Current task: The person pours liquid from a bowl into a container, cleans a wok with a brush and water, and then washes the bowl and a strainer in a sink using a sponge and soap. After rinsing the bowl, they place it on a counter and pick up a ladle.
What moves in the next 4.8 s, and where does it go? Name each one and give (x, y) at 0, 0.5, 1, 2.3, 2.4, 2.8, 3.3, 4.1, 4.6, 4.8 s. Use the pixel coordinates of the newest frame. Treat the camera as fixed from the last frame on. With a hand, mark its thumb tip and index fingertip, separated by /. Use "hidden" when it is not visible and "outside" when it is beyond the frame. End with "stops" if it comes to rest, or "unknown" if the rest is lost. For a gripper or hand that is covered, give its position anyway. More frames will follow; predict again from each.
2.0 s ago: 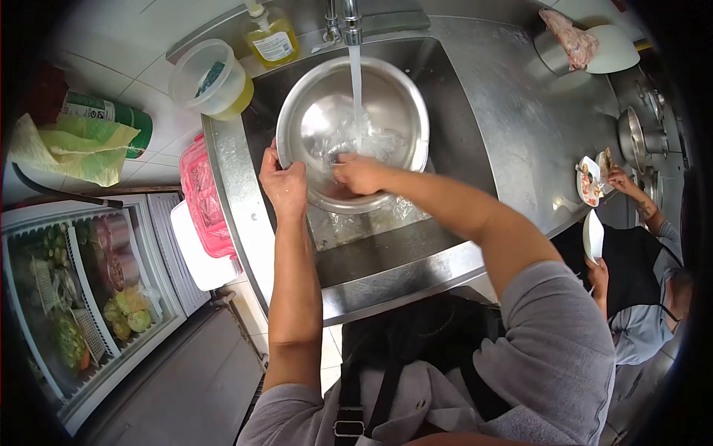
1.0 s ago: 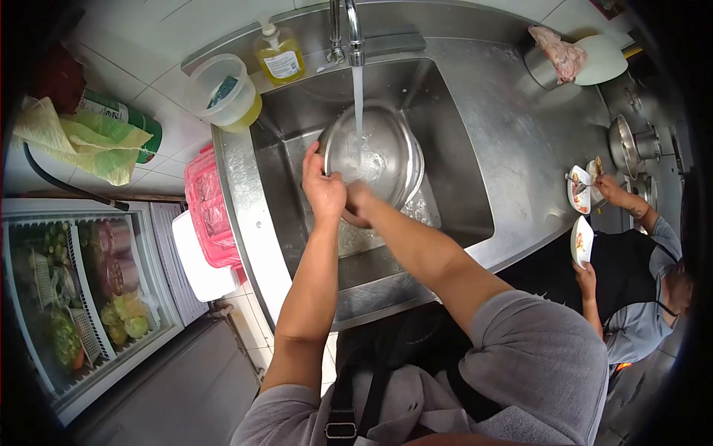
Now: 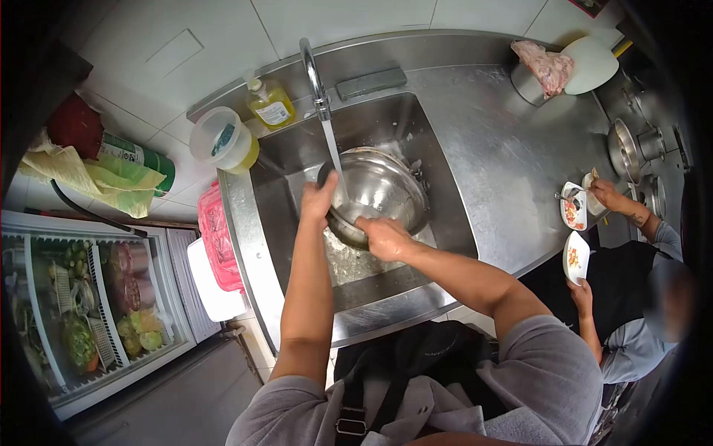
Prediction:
large stainless steel mixing bowl: (373, 197) (360, 207) (347, 214) (400, 308) (400, 323) (402, 295) (448, 320) (430, 420) outside outside
left hand: (336, 178)/(328, 179) (327, 235)/(321, 227) (331, 239)/(325, 233) (301, 328)/(308, 338) (292, 344)/(300, 357) (322, 294)/(325, 299) (393, 310)/(402, 313) (383, 418)/(388, 424) outside outside
right hand: (373, 234)/(361, 224) (332, 164)/(328, 163) (321, 114)/(318, 116) (502, 361)/(501, 350) (490, 379)/(491, 370) outside/(437, 445) outside outside stops

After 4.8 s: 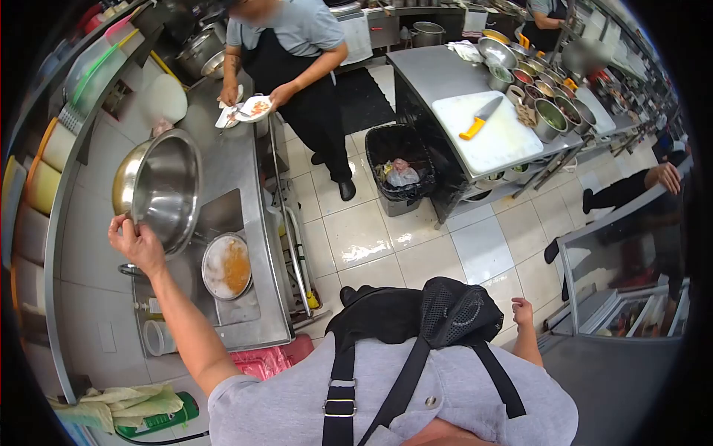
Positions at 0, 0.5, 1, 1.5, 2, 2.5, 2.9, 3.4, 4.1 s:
large stainless steel mixing bowl: (159, 192) (156, 228) (153, 261) (137, 275) (129, 268) (134, 245) (171, 201) (247, 127) (262, 70)
left hand: (137, 222)/(135, 218) (141, 253)/(136, 250) (134, 287)/(131, 291) (121, 295)/(120, 300) (110, 289)/(109, 295) (112, 266)/(110, 270) (142, 218)/(139, 222) (214, 139)/(210, 143) (243, 76)/(241, 75)
right hand: (514, 305)/(512, 297) (513, 307)/(510, 299) (517, 278)/(514, 270) (491, 316)/(488, 308) (481, 342)/(477, 332) (484, 363)/(479, 358) (466, 383)/(465, 378) (466, 344)/(465, 339) (428, 224)/(426, 222)

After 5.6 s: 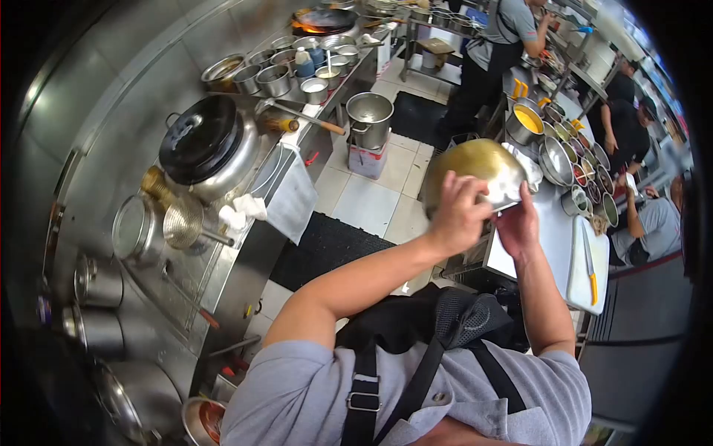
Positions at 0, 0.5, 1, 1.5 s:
large stainless steel mixing bowl: (477, 181) (537, 216) (546, 201) (543, 242)
left hand: (480, 212)/(481, 210) (428, 160)/(427, 150) (338, 121)/(335, 128) (325, 109)/(323, 112)
right hand: (526, 182)/(504, 174) (540, 215)/(541, 214) (552, 219)/(551, 218) (542, 267)/(539, 265)

